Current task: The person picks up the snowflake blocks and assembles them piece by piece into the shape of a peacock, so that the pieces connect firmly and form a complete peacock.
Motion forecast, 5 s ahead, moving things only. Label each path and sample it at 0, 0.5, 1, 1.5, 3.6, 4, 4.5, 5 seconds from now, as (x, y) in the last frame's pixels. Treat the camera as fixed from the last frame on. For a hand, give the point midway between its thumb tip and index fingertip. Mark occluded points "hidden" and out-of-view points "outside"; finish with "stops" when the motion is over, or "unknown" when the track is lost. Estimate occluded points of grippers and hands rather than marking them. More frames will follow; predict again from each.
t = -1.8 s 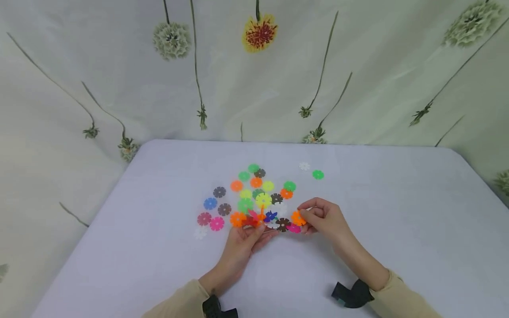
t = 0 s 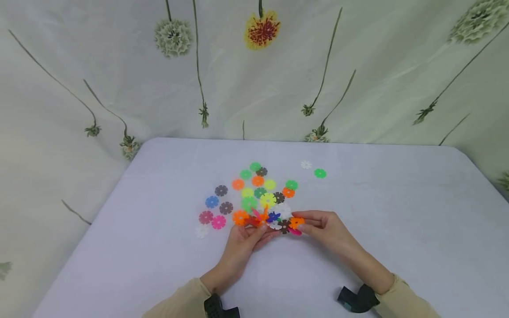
orange snowflake block: (297, 223) (296, 228) (295, 223) (297, 224) (290, 213) (290, 213) (298, 235) (296, 239)
green snowflake block: (292, 185) (292, 185) (292, 185) (292, 186) (287, 199) (287, 199) (300, 218) (298, 221)
orange snowflake block: (289, 192) (289, 192) (289, 192) (289, 192) (289, 192) (290, 195) (300, 202) (296, 208)
right hand: (284, 220) (284, 225) (288, 201) (281, 187) (289, 180) (284, 195) (290, 198) (288, 206)

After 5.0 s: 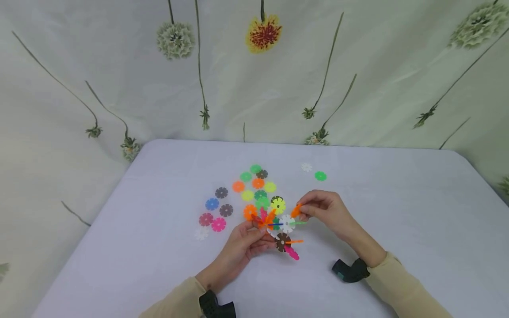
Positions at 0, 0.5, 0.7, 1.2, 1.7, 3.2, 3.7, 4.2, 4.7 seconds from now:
orange snowflake block: (296, 242) (296, 245) (295, 246) (298, 230) (298, 226) (301, 239) hidden hidden hidden
green snowflake block: (298, 223) (300, 227) (299, 227) (297, 213) (295, 210) (301, 218) (300, 217) (303, 221) (300, 216)
orange snowflake block: (297, 211) (295, 216) (295, 216) (290, 206) (288, 204) (293, 210) (292, 209) (296, 212) (293, 208)
green snowflake block: (321, 176) (321, 176) (321, 176) (321, 175) (319, 187) (301, 229) (297, 231) (292, 231) (294, 227)
right hand: (288, 208) (288, 215) (287, 216) (308, 174) (310, 189) (293, 228) (288, 231) (284, 234) (289, 229)

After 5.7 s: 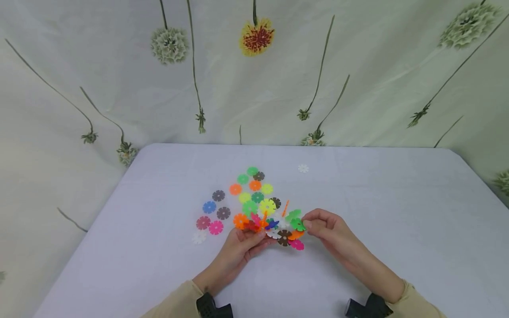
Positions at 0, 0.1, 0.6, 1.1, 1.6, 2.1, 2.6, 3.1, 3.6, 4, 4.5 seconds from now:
multicolored snowflake block assembly: (268, 224) (268, 224) (269, 227) (277, 238) (278, 244) (278, 243) (277, 241) (278, 244) (279, 246) (279, 248) (278, 241)
orange snowflake block: (296, 235) (297, 234) (298, 236) (302, 255) (301, 266) (297, 264) (299, 263) (299, 268) (301, 271) (301, 273) (297, 264)
green snowflake block: (293, 215) (293, 214) (295, 215) (301, 230) (304, 241) stops
orange snowflake block: (285, 208) (285, 208) (287, 209) (292, 222) (295, 230) (295, 228) (296, 229) (296, 229) (295, 231) (294, 232) (296, 228)
green snowflake block: (298, 224) (298, 224) (299, 223) (302, 240) (304, 253) (303, 248) (304, 250) (303, 252) (303, 254) (303, 255) (301, 251)
left hand: (257, 227) (257, 227) (257, 228) (263, 234) (265, 240) (265, 239) (265, 239) (265, 241) (266, 243) (267, 244) (265, 237)
right hand: (292, 221) (292, 221) (289, 221) (282, 231) (282, 244) (277, 241) (281, 245) (282, 245) (282, 248) (282, 250) (280, 243)

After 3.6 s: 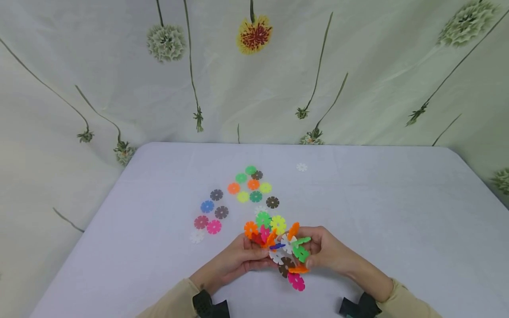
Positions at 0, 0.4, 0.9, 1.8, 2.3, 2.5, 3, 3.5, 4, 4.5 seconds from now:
multicolored snowflake block assembly: (277, 246) (277, 247) (276, 241) (266, 238) (263, 244) (263, 244) (268, 242) (272, 244) (268, 246) (266, 244)
orange snowflake block: (299, 270) (299, 272) (295, 264) (283, 256) (282, 262) (281, 261) (288, 262) (289, 266) (273, 275) (272, 271)
green snowflake block: (302, 240) (302, 241) (302, 238) (289, 233) (288, 240) (287, 238) (294, 239) (297, 241) (290, 258) (289, 253)
orange snowflake block: (293, 231) (292, 232) (294, 227) (282, 224) (280, 232) (279, 231) (288, 231) (290, 233) (289, 247) (286, 244)
green snowflake block: (301, 254) (301, 255) (299, 250) (288, 243) (287, 248) (285, 247) (292, 249) (295, 251) (284, 266) (282, 261)
brown snowflake block: (273, 202) (273, 202) (273, 202) (273, 202) (273, 202) (273, 202) (273, 202) (274, 205) (280, 205) (291, 224)
left hand: (264, 243) (265, 244) (263, 237) (257, 227) stops
right hand: (280, 247) (280, 249) (278, 242) (275, 246) (273, 250) (273, 249) (270, 196) (264, 202) (267, 207) (285, 223)

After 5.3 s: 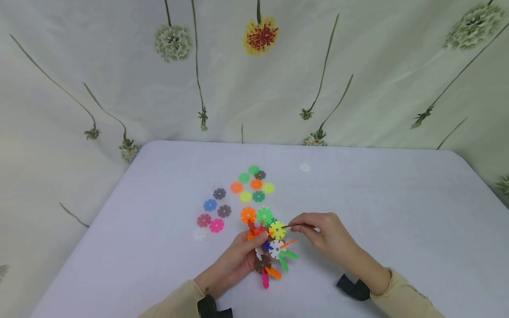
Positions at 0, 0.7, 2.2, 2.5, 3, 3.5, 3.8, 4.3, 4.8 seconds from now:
brown snowflake block: (289, 226) (287, 222) (292, 238) (290, 225) (288, 224) (284, 217) stops
white snowflake block: (305, 167) hidden (287, 226) (283, 216) (281, 215) (276, 211) stops
yellow snowflake block: (268, 188) (268, 188) (268, 188) (268, 188) (274, 186) (298, 220) (288, 226) stops

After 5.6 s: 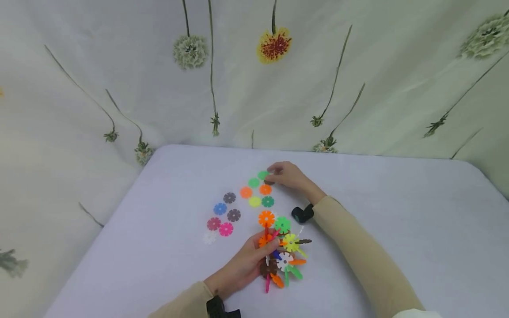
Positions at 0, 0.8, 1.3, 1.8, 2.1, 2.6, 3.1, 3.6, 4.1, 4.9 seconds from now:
orange snowflake block: (278, 280) (271, 282) (264, 285) (262, 286) (263, 287) (269, 285) (269, 284) (268, 283) (265, 284) (271, 286)
green snowflake block: (296, 273) (291, 279) (284, 284) (283, 287) (285, 286) (291, 282) (289, 280) (288, 278) (287, 280) (291, 283)
orange snowflake block: (298, 262) (295, 269) (292, 274) (291, 277) (292, 276) (296, 271) (294, 270) (294, 268) (291, 269) (297, 273)
green snowflake block: (286, 278) (281, 282) (275, 286) (273, 287) (274, 287) (281, 285) (280, 284) (279, 282) (276, 284) (282, 286)
brown snowflake block: (304, 241) (305, 250) (303, 256) (303, 258) (304, 257) (305, 251) (304, 248) (302, 247) (302, 249) (306, 252)
white snowflake block: (301, 231) (302, 238) (301, 243) (301, 245) (301, 244) (302, 239) (299, 238) (298, 236) (298, 237) (302, 241)
yellow snowflake block: (301, 252) (299, 261) (297, 266) (296, 268) (297, 267) (302, 262) (300, 261) (299, 258) (297, 260) (302, 263)
green snowflake block: (263, 175) (298, 212) (301, 224) (300, 230) (300, 230) (299, 223) (294, 222) (292, 219) (291, 222) (296, 223)
brown snowflake block: (270, 181) (270, 181) (270, 181) (270, 181) (270, 181) (273, 187) (295, 196) (300, 225) (297, 227) (300, 230)
right hand: (258, 175) (291, 214) (293, 230) (291, 234) (290, 232) (263, 186) (290, 201) (289, 229) (287, 233) unknown

